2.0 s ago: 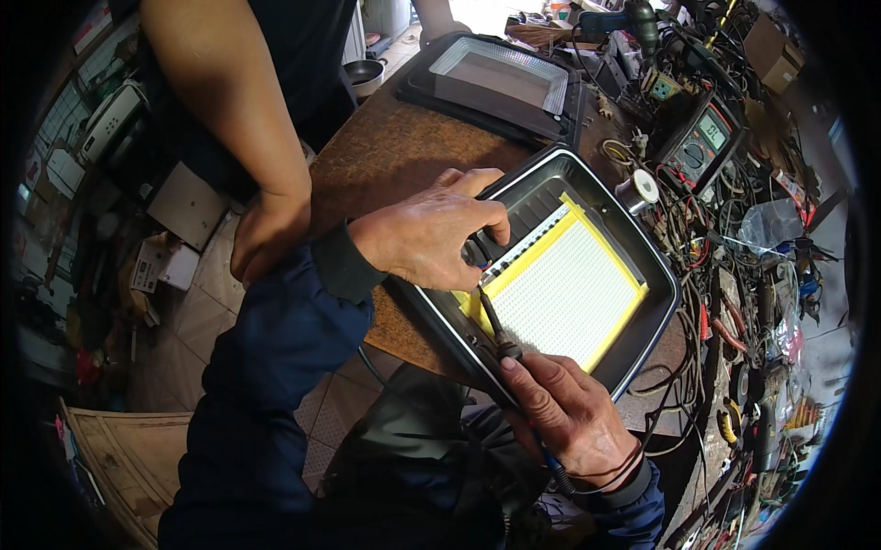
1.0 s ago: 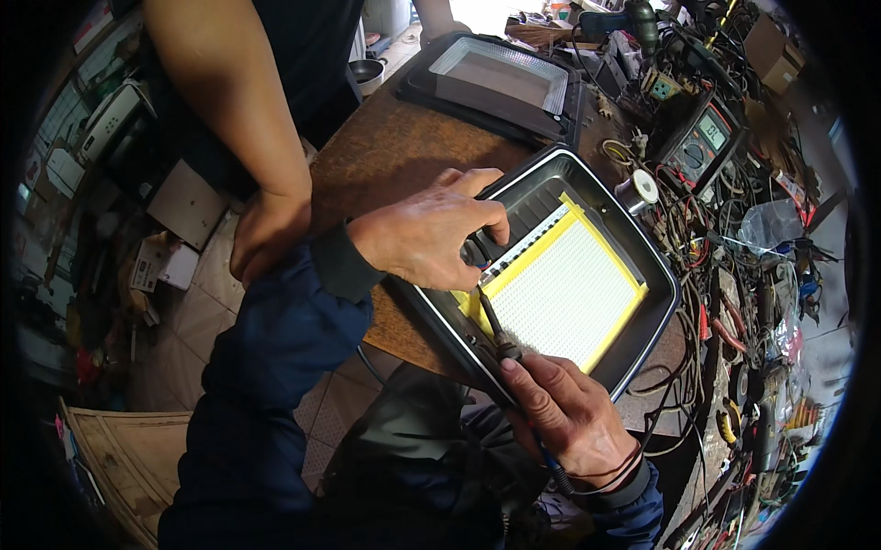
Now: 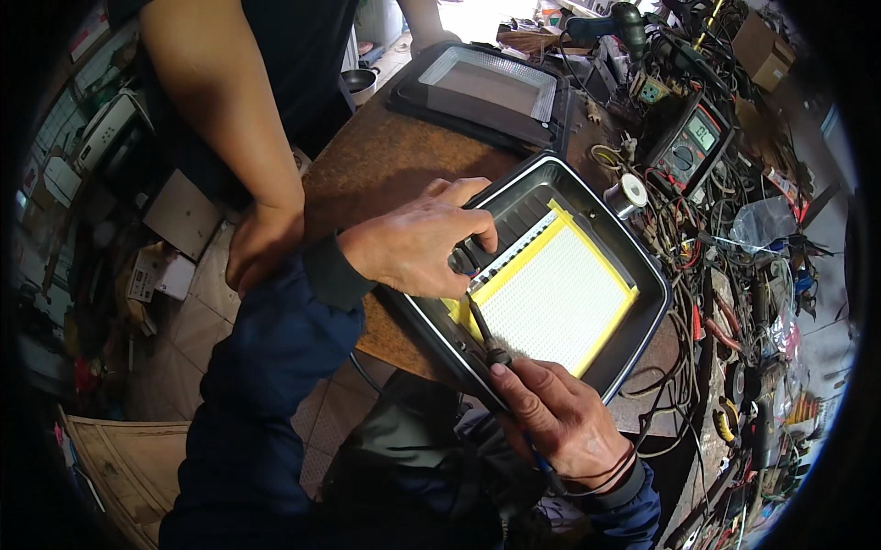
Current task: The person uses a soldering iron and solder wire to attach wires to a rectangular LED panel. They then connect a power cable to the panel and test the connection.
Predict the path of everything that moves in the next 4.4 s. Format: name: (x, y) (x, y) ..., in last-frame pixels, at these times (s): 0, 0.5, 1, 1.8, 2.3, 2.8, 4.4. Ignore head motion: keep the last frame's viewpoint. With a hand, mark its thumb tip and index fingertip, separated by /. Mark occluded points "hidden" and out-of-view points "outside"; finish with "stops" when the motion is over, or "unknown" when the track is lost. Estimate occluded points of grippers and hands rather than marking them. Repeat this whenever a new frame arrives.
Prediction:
blue-handled soldering iron: (508, 377) (507, 375) (508, 374) (509, 374) (511, 373) hidden (555, 383)

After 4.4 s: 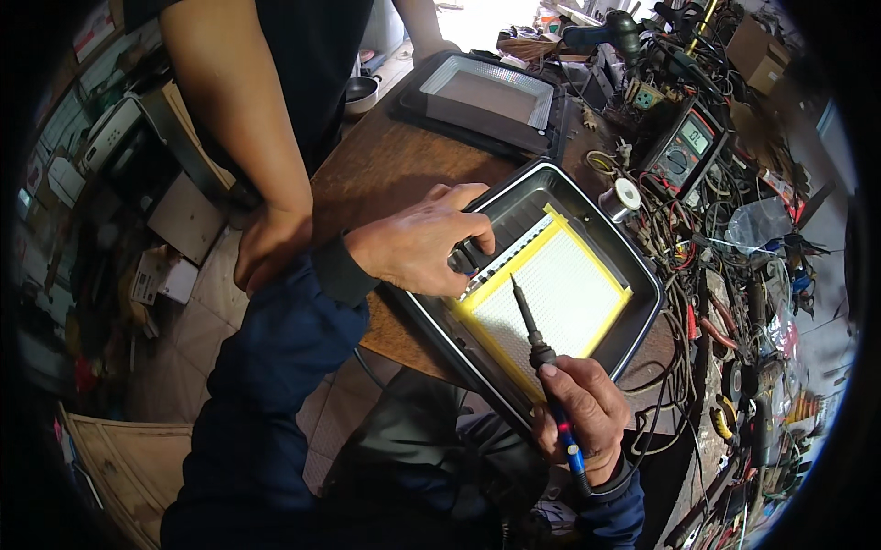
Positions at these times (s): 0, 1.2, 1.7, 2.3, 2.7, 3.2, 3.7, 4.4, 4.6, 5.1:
blue-handled soldering iron: (551, 378) (763, 469) (820, 415) hidden hidden hidden hidden hidden hidden hidden
black lamp cable with colored wire ends: (366, 371) (340, 331) (352, 327) (429, 395) (438, 395) (448, 395) (317, 355) (342, 364) (306, 341) (301, 337)
left hand: (463, 284)/(484, 250) (358, 381)/(349, 370) (449, 426)/(451, 419) (455, 417)/(455, 414) (453, 391)/(451, 393) (444, 375)/(446, 379) (453, 381)/(447, 406) (484, 425)/(492, 429) (475, 425)/(480, 431) (453, 430)/(461, 434)
right hand: (543, 405)/(544, 365) (752, 470)/(770, 459) unknown

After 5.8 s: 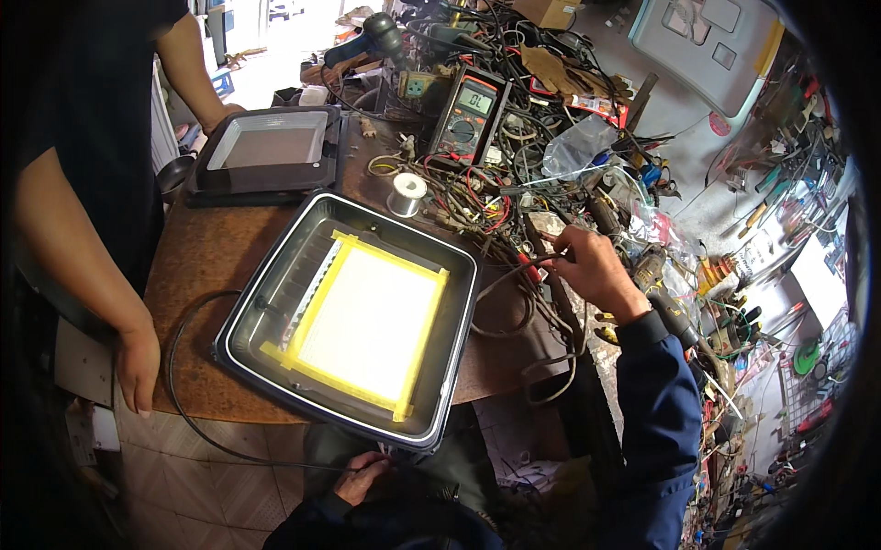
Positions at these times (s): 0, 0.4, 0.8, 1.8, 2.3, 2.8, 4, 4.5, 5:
beige power cord with connector: (534, 282) (599, 193) (706, 271) (642, 469) (465, 344) (457, 364) (543, 344) (565, 439) outside
left hand: (383, 470)/(389, 463) (383, 462)/(390, 463) (406, 483)/(409, 496) (566, 404)/(561, 394) (509, 432)/(504, 438) (512, 404)/(514, 405) (560, 378)/(574, 361) (520, 420)/(528, 406) (476, 451)/(486, 445)
right hand: (554, 259)/(559, 251) (647, 201)/(638, 205) (784, 252)/(769, 248) (690, 312)/(686, 297) (525, 265)/(536, 267) (658, 193)/(651, 196) (561, 289)/(562, 277) (727, 283)/(720, 268) (780, 484)/(786, 478)

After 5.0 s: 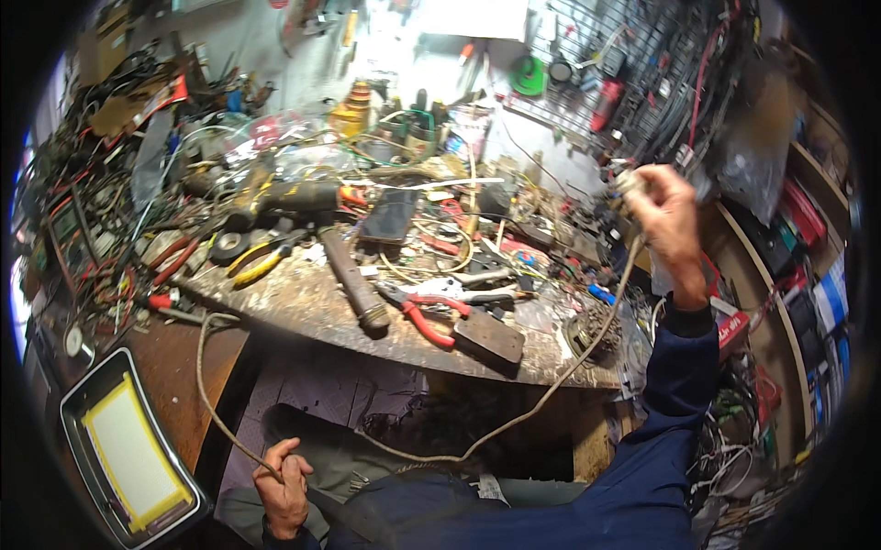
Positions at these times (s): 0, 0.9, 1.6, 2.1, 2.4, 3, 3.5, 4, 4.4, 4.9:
beige power cord with connector: (447, 458) (435, 480) (395, 501) outside (218, 542) (236, 501) (278, 488) (294, 509) (281, 470) (304, 511)
left hand: (290, 455)/(295, 441) (263, 490)/(272, 472) (310, 477)/(298, 461) outside unknown
right hand: (628, 189)/(631, 177) (581, 221)/(585, 219) (556, 182)/(562, 178) outside/(259, 548) (226, 542)/(214, 534) (248, 511)/(243, 499) (237, 512)/(235, 509) (258, 533)/(260, 526) (237, 494)/(234, 486) (254, 517)/(248, 510)

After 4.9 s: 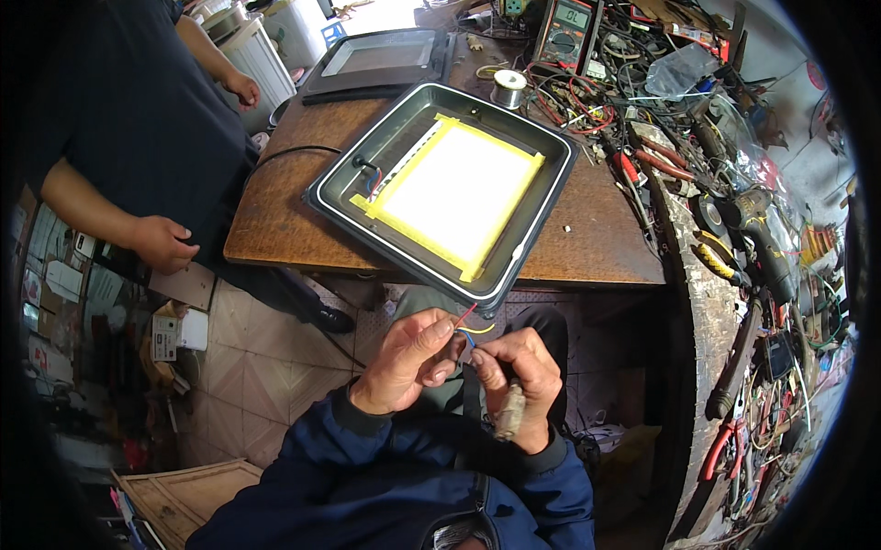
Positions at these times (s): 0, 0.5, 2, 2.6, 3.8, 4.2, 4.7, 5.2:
beige power cord with connector: (511, 408) (553, 381) (550, 385) (550, 376) (545, 349) (554, 355) (541, 365) (541, 399)
left hand: (444, 324)/(464, 331) (460, 341)/(474, 345) (469, 363)/(472, 357) (464, 356)/(471, 373) (465, 351)/(462, 360) (450, 347)/(448, 354) (482, 366)/(476, 373) (486, 365)/(479, 371)
right hand: (472, 353)/(482, 347) (495, 348)/(495, 347) (491, 352)/(490, 356) (492, 344)/(488, 351) (525, 324)/(539, 334) (561, 347)/(561, 336) (553, 349)/(540, 363) (504, 379)/(509, 362)

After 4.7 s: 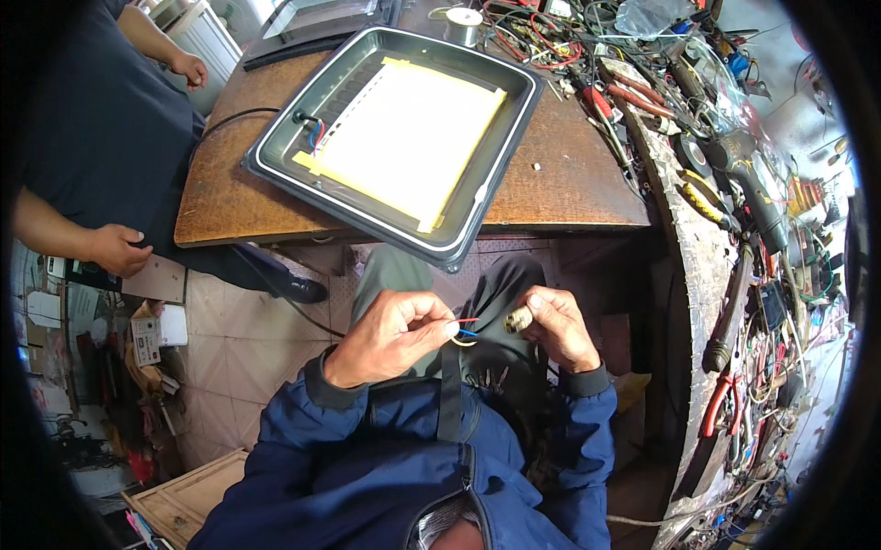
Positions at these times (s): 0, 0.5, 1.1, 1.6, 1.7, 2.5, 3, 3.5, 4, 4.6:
beige power cord with connector: (520, 319) (524, 358) (531, 346) (532, 340) (518, 324) (495, 321) stops
right hand: (532, 301)/(520, 317) (482, 338)/(485, 320) (489, 328)/(495, 312) (499, 324)/(499, 319) (499, 325)/(500, 307) (504, 324)/(489, 323) (501, 323)/(488, 320) (498, 330)/(489, 326) stops

